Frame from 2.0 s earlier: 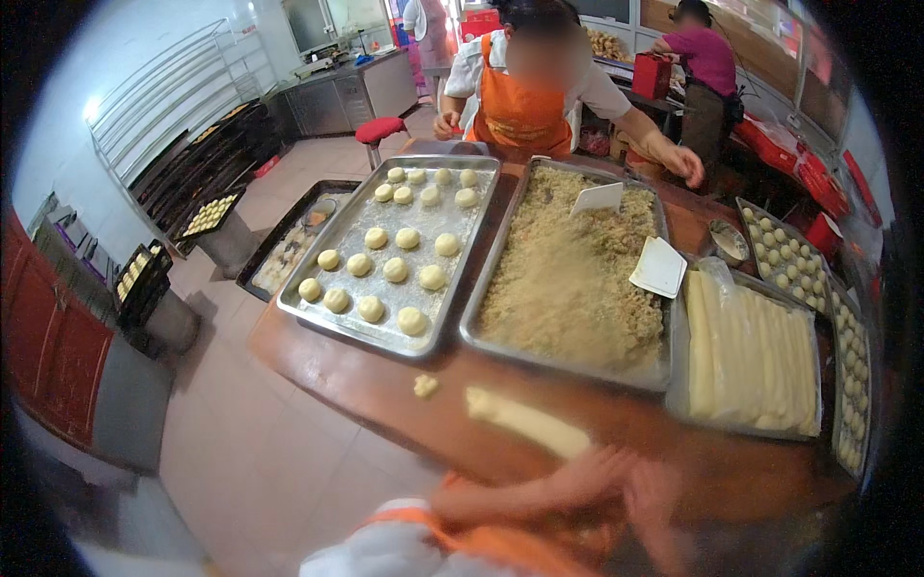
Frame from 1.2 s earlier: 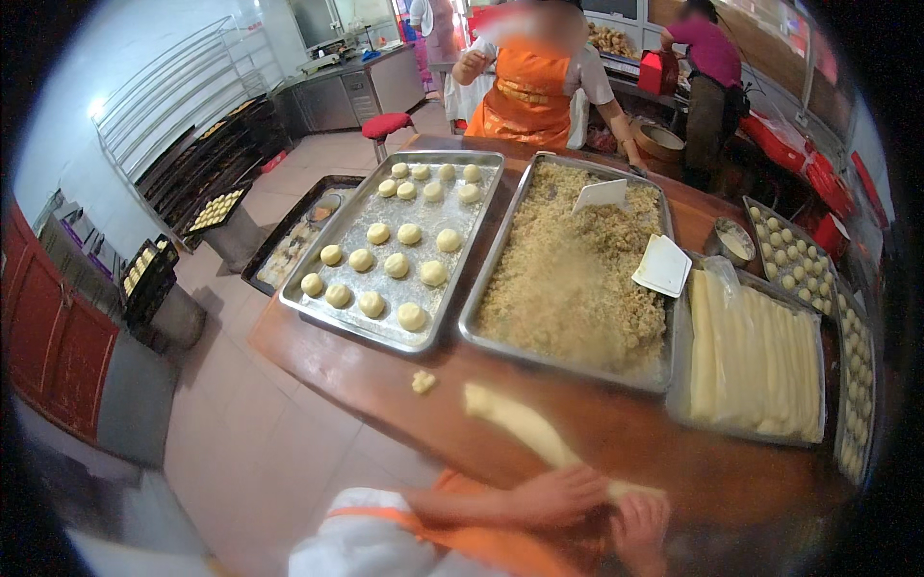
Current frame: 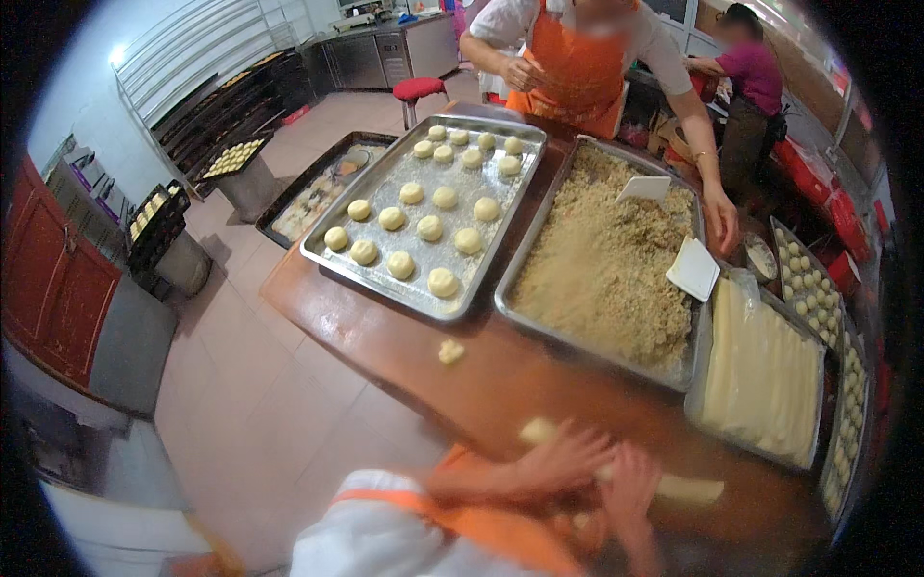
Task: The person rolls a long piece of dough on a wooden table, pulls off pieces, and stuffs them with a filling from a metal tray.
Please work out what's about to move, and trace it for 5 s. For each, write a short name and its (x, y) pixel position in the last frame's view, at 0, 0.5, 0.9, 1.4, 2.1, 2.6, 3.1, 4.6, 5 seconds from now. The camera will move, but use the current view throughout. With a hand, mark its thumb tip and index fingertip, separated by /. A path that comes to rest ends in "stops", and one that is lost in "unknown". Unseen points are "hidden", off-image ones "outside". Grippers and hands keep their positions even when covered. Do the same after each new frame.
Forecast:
long dough rope: (612, 470) (603, 464) (625, 452) (612, 444) (636, 440) (601, 447) (588, 434) (600, 442) (605, 447)
left hand: (588, 481)/(612, 447) (532, 476)/(556, 444) (543, 429)/(563, 393) (496, 393)/(517, 381) (527, 410)/(536, 374) (607, 493)/(636, 469) (635, 463)/(653, 440) (494, 416)/(498, 393) (456, 359)/(461, 347)
right hand: (602, 482)/(619, 451) (575, 498)/(595, 460) (582, 452)/(597, 425) (550, 450)/(564, 420) (580, 418)/(602, 386) (666, 501)/(686, 483) (722, 458)/(721, 466) (512, 431)/(514, 405) (517, 427)/(519, 404)

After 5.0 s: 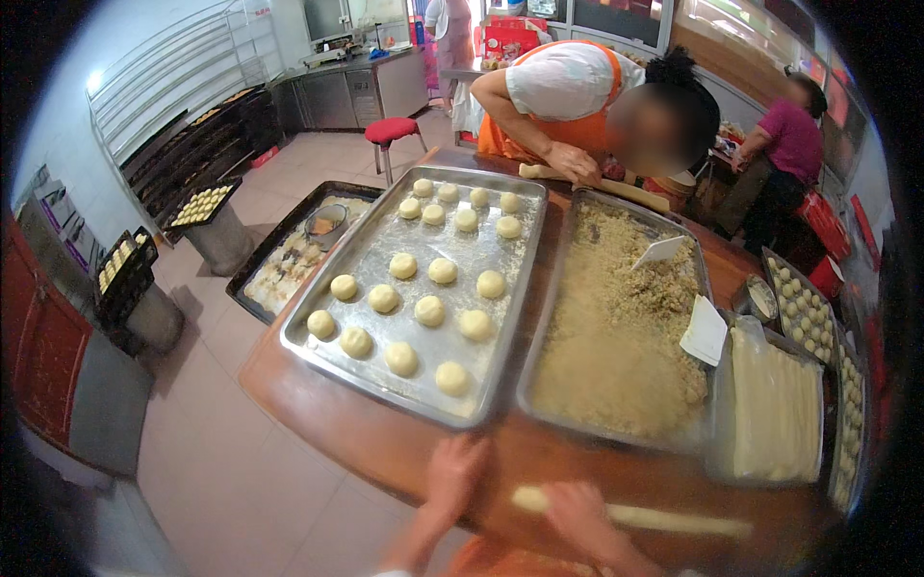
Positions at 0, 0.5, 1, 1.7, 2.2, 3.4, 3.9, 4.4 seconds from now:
long dough rope: (632, 516) (625, 511) (635, 512) (653, 517) (670, 521) (638, 527) stops
small dough scrap: (466, 460) (461, 467) (525, 490) hidden hidden hidden hidden hidden
left hand: (478, 455)/(481, 442) (453, 470)/(450, 459) (519, 494)/(520, 476) (549, 496)/(548, 477) (593, 500)/(594, 490) (553, 490)/(547, 449) stops
right hand: (546, 514)/(547, 492) (542, 508)/(547, 489) (548, 508)/(549, 485) (559, 519)/(555, 496) (580, 518)/(569, 510) (600, 353)/(599, 312) (621, 372)/(622, 356) (623, 366)/(622, 358)

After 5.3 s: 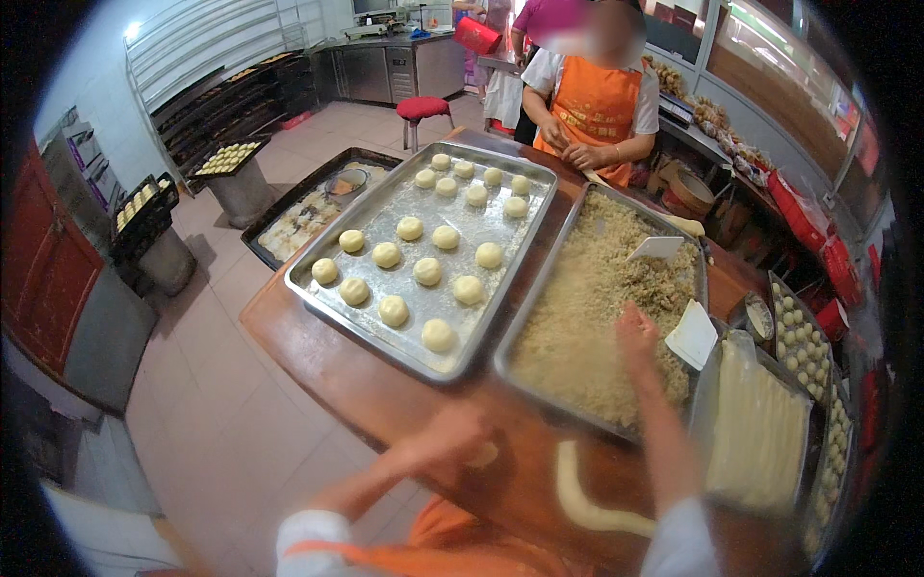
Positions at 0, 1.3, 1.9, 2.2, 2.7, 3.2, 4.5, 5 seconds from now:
stuffed dough bun: (481, 453) (543, 408) (603, 332) (609, 340) (613, 340) (605, 338) (627, 334) (637, 352)
left hand: (473, 452)/(487, 433) (538, 390)/(558, 377) (607, 332)/(604, 309) (611, 334)/(612, 315) (606, 311)/(622, 312) (594, 314)/(609, 323) (620, 326)/(628, 316) (631, 346)/(639, 343)
right hand: (622, 312)/(618, 319) (644, 313)/(637, 329) (615, 357)/(616, 324) (625, 360)/(621, 329) (622, 359)/(622, 334) (612, 361)/(611, 344) (619, 339)/(633, 304) (613, 372)/(643, 319)

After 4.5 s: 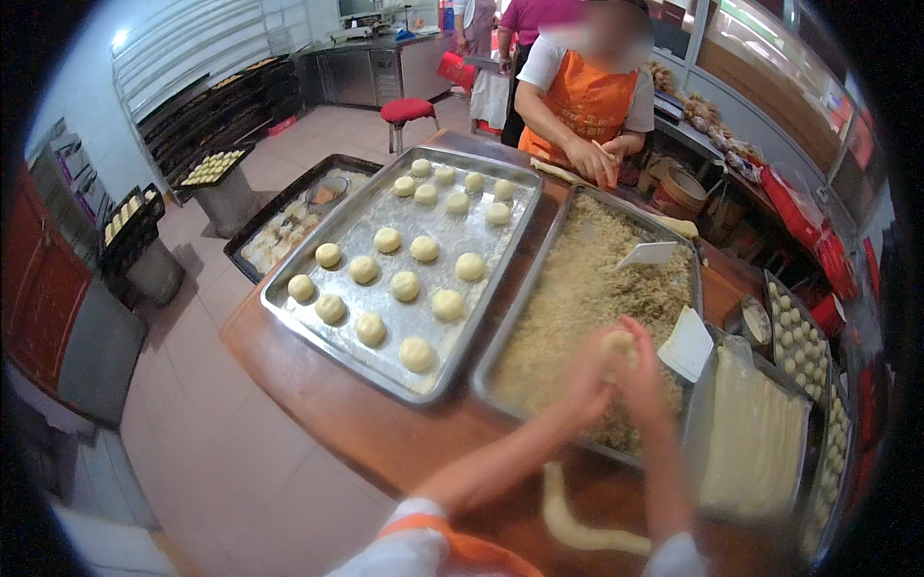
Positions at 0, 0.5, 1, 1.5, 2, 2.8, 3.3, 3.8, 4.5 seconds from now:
stuffed dough bun: (618, 351) (629, 370) (620, 406) (613, 412) (591, 438) (586, 469) (592, 472) (592, 479) (574, 469)
left hand: (610, 343)/(619, 332) (622, 364)/(631, 359) (614, 393)/(636, 392) (585, 416)/(600, 408) (567, 434)/(580, 425) (581, 471)/(592, 443) (591, 473)/(591, 449) (583, 495)/(583, 458) (568, 474)/(569, 463)
right hand: (609, 357)/(625, 318) (603, 393)/(635, 335) (608, 415)/(610, 384) (599, 410)/(604, 392) (589, 454)/(599, 416) (590, 459)/(585, 429) (611, 451)/(582, 435) (625, 463)/(571, 461) (594, 469)/(569, 434)

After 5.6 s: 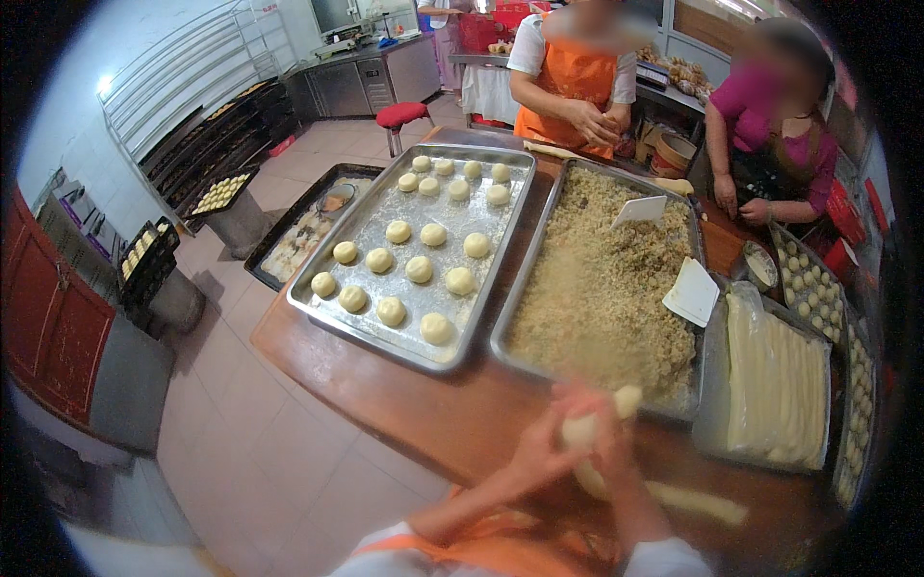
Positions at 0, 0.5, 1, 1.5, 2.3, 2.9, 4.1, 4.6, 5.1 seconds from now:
stuffed dough bun: (583, 428) (578, 426) (569, 423) (559, 433) (554, 417) (550, 421) (483, 413) stops
pinched-off dough bit: hidden hidden hidden hidden (592, 419) (583, 410) (607, 447) (595, 447) (600, 454)
left hand: (582, 433)/(580, 404) (578, 436)/(576, 407) (562, 434)/(567, 418) (551, 434)/(561, 426) (541, 417)/(549, 397) (539, 418)/(541, 396) (486, 421)/(485, 390) (512, 441)/(502, 396) (496, 417)/(485, 390)
right hand: (595, 403)/(568, 389) (587, 404)/(561, 397) (586, 402)/(555, 404) (567, 412)/(554, 393) (583, 427)/(582, 407) (578, 419)/(578, 407) (592, 445)/(604, 436) (578, 450)/(591, 439) (584, 458)/(595, 445)

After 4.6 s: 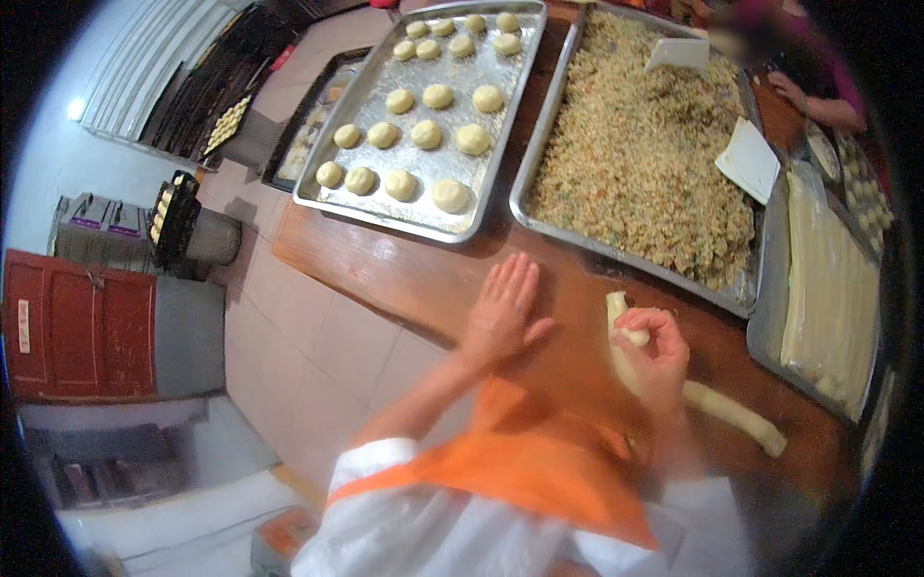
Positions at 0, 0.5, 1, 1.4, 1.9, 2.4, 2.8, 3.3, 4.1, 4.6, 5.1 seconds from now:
long dough rope: (689, 392) (689, 392) (689, 392) (689, 392) (689, 392) (693, 394) (681, 392) (691, 399) (715, 405) (684, 397) (684, 397)
stuffed dough bun: (515, 287) (520, 286) (473, 93) (503, 73) stops
pinched-off dough bit: (635, 336) (642, 343) (626, 334) (633, 336) (638, 311) hidden hidden hidden hidden hidden hidden
left hand: (546, 320)/(531, 266) (527, 291)/(513, 260) (489, 90)/(465, 71) (495, 67)/(490, 67) (590, 236)/(594, 226) (614, 296)/(619, 288) (601, 337)/(597, 318) (596, 353)/(611, 328) (604, 330)/(609, 303) (598, 348)/(601, 292) (604, 349)/(605, 296)
right hand: (615, 338)/(630, 326) (624, 346)/(637, 332) (609, 338)/(618, 326) (623, 339)/(626, 325) (627, 322)/(645, 296) (633, 350)/(654, 323) (613, 361)/(620, 331) (606, 368)/(610, 339) (609, 393)/(613, 376) (651, 252)/(668, 194) (575, 185)/(559, 157)

